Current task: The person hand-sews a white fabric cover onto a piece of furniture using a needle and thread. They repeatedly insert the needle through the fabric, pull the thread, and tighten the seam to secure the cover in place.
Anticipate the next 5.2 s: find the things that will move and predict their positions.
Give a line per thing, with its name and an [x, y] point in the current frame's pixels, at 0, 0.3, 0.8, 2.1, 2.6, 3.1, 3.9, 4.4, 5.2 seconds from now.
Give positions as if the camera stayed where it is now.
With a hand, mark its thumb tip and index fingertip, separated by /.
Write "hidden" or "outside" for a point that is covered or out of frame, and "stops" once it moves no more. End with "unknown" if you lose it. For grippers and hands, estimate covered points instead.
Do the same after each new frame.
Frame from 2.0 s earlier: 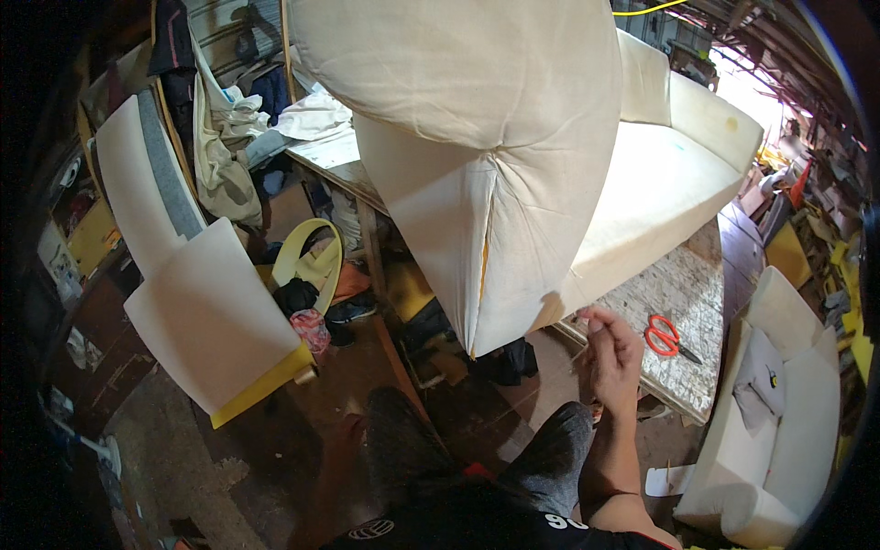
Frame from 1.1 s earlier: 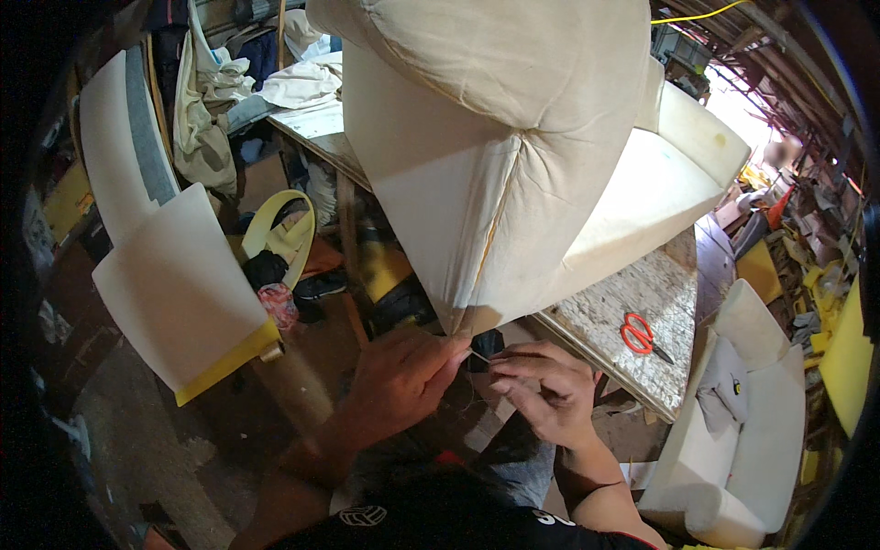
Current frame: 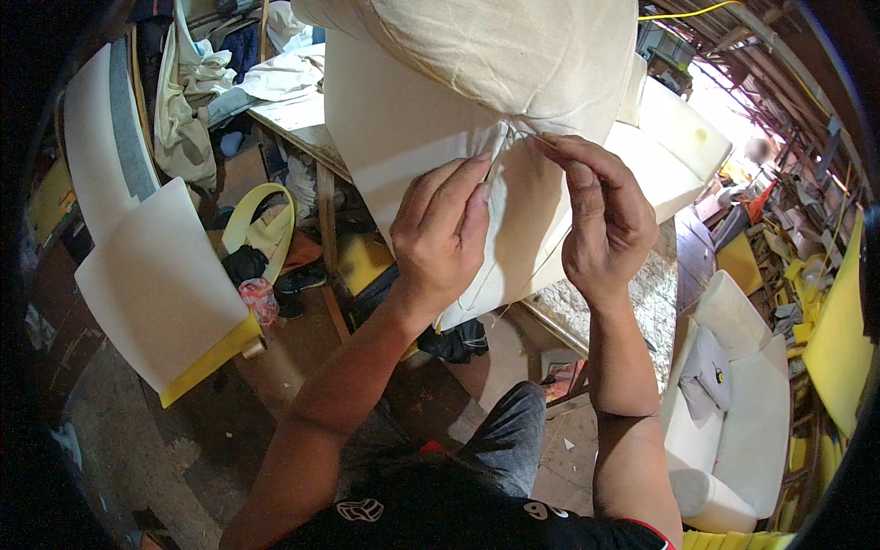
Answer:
curved needle with thread: [527, 133] [521, 134] [519, 133] [523, 121] [525, 124] [523, 127] [520, 125] [541, 116] [519, 115]
left hand: [478, 190]/[483, 159] [468, 190]/[477, 160] [472, 199]/[496, 168] [472, 197]/[502, 164] [468, 200]/[501, 165] [469, 202]/[503, 163] [481, 200]/[493, 169] [488, 191]/[480, 173] [501, 183]/[488, 162]
right hand: [567, 166]/[559, 147] [558, 167]/[553, 146] [554, 168]/[551, 147] [560, 145]/[549, 129] [564, 128]/[545, 119] [554, 130]/[540, 122] [546, 113]/[533, 119] [575, 125]/[575, 111] [560, 137]/[548, 103]

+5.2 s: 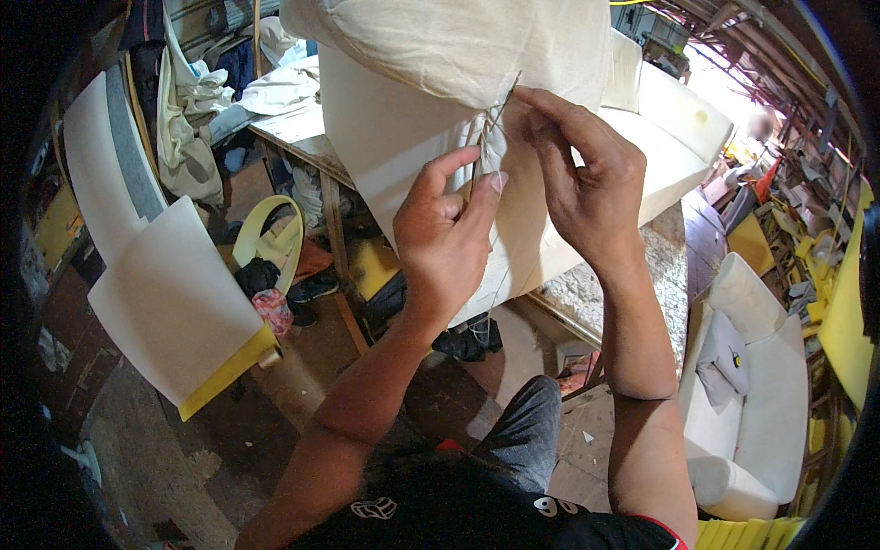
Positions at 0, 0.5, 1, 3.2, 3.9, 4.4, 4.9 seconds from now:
curved needle with thread: [500, 109] [453, 199] [405, 350] [538, 197] [498, 136] stops
left hand: [490, 177]/[476, 158] [460, 201]/[457, 194] [392, 352]/[393, 348] [460, 192]/[449, 166] [461, 180]/[468, 150] stops
right hand: [543, 126]/[527, 94] [530, 170]/[520, 134] [613, 419]/[606, 372] [574, 223]/[564, 207] [528, 168]/[525, 147] stops

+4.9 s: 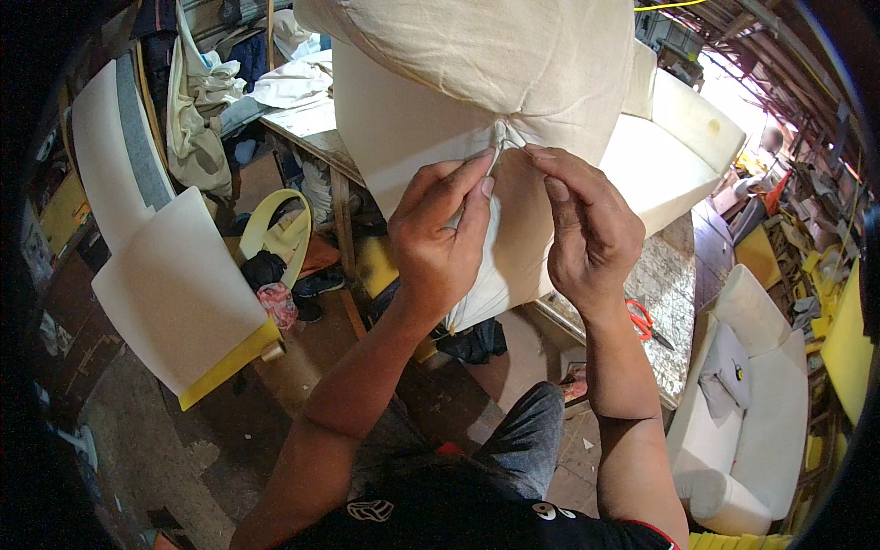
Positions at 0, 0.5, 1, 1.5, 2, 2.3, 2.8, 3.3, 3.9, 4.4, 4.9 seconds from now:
curved needle with thread: [516, 144] [514, 140] [518, 124] [522, 129] [521, 130] [519, 131] stops
right hand: [553, 178]/[540, 159] [548, 172]/[544, 150] [555, 128]/[537, 126] [551, 133]/[535, 124] [550, 129]/[536, 122] [548, 132]/[538, 125] [549, 134]/[538, 126] [546, 148]/[540, 139] [551, 149]/[542, 139] [551, 141]/[540, 131] [545, 134]/[531, 127]

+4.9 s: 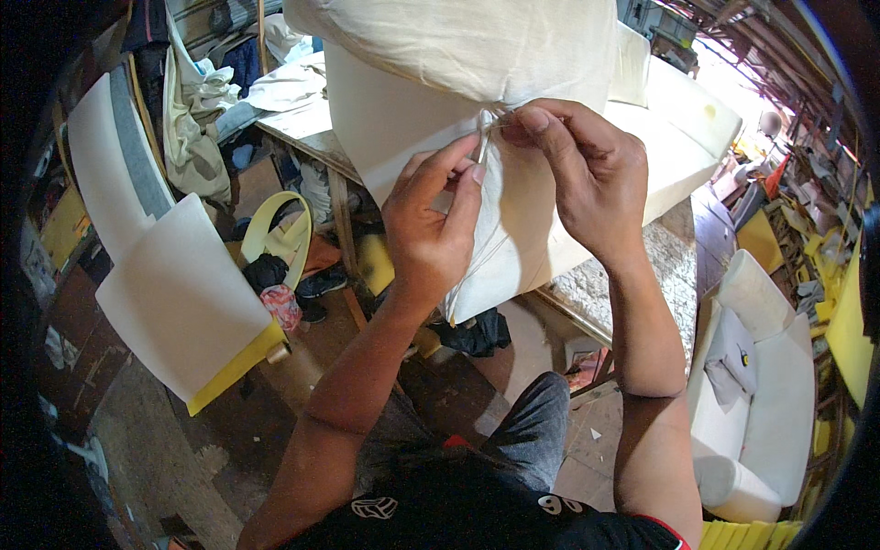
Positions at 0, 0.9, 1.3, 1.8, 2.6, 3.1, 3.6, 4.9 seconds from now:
curved needle with thread: [503, 124] [488, 126] [504, 107] [448, 195] hidden hidden hidden hidden
left hand: [469, 174]/[471, 139] [468, 173]/[470, 148] [476, 165]/[466, 145] [453, 194]/[445, 188] [320, 402]/[321, 400] [332, 450]/[332, 450] [363, 408]/[359, 405] [403, 411]/[404, 407]
right hand: [530, 119]/[517, 114] [504, 106]/[503, 122] [536, 128]/[535, 111] [528, 196]/[530, 150] [545, 294]/[547, 253] [461, 296]/[433, 266] [527, 332]/[524, 321] outside

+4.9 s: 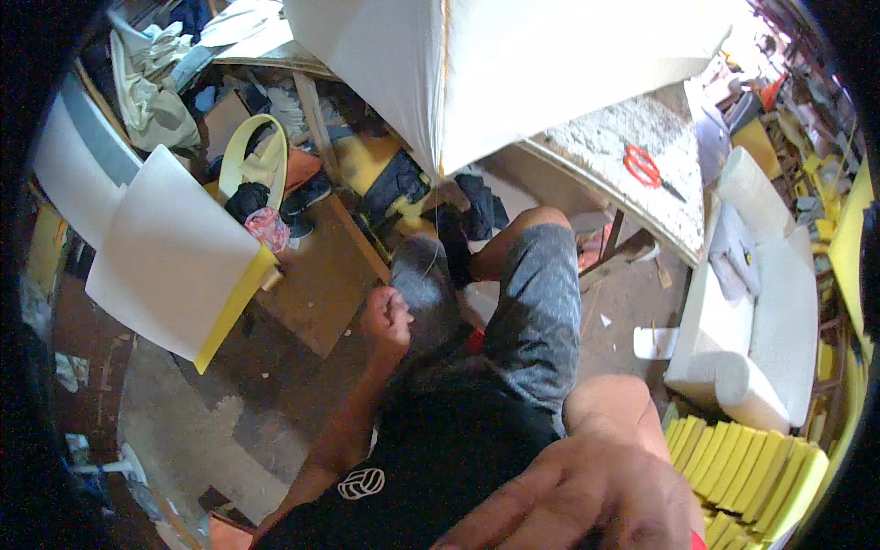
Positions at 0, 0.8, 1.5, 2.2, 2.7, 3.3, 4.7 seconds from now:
curved needle with thread: hidden [418, 308] [550, 122] outside outside outside outside
left hand: [399, 299]/[399, 295] [404, 318]/[396, 308] [445, 58]/[403, 31] [467, 1]/outside [480, 5]/outside [446, 14]/outside [447, 23]/outside
right hand: outside [440, 330]/[430, 305] [574, 132]/[572, 120] outside outside outside outside

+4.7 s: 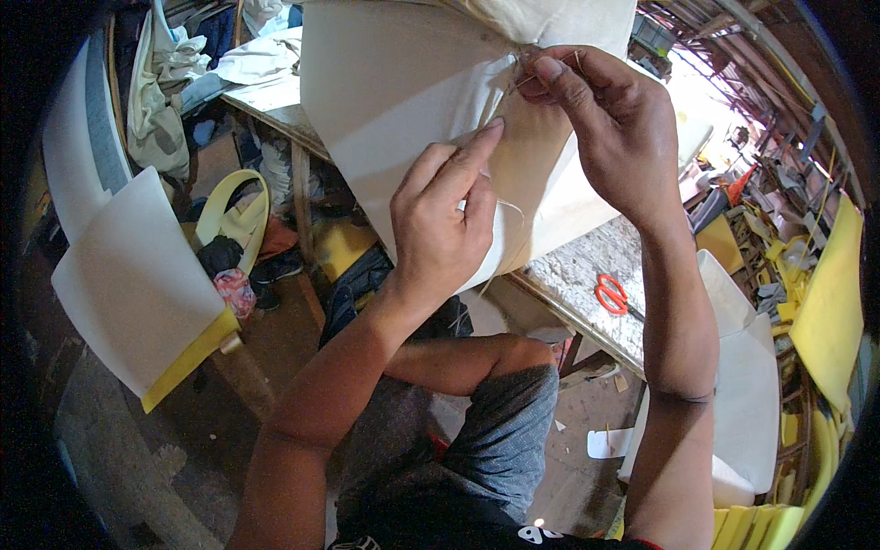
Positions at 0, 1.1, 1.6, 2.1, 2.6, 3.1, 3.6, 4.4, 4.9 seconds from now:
curved needle with thread: [523, 78] [514, 77] [497, 88] [496, 85] [487, 105] [354, 342] [367, 354] [407, 389] [407, 399]
left hand: [477, 174]/[493, 126] [511, 149]/[498, 137] [487, 148]/[492, 139] [509, 139]/[479, 124] [480, 141]/[471, 141] [354, 350]/[347, 346] [306, 447]/[303, 440] [375, 400]/[376, 384] [381, 413]/[377, 408]
right hand: [547, 70]/[535, 69] [554, 88]/[550, 75] [652, 144]/[617, 81] [821, 424]/[816, 413] [809, 413]/[820, 398] [693, 359]/[707, 303] [434, 238]/[422, 203] [432, 422]/[426, 355] [481, 416]/[471, 385]

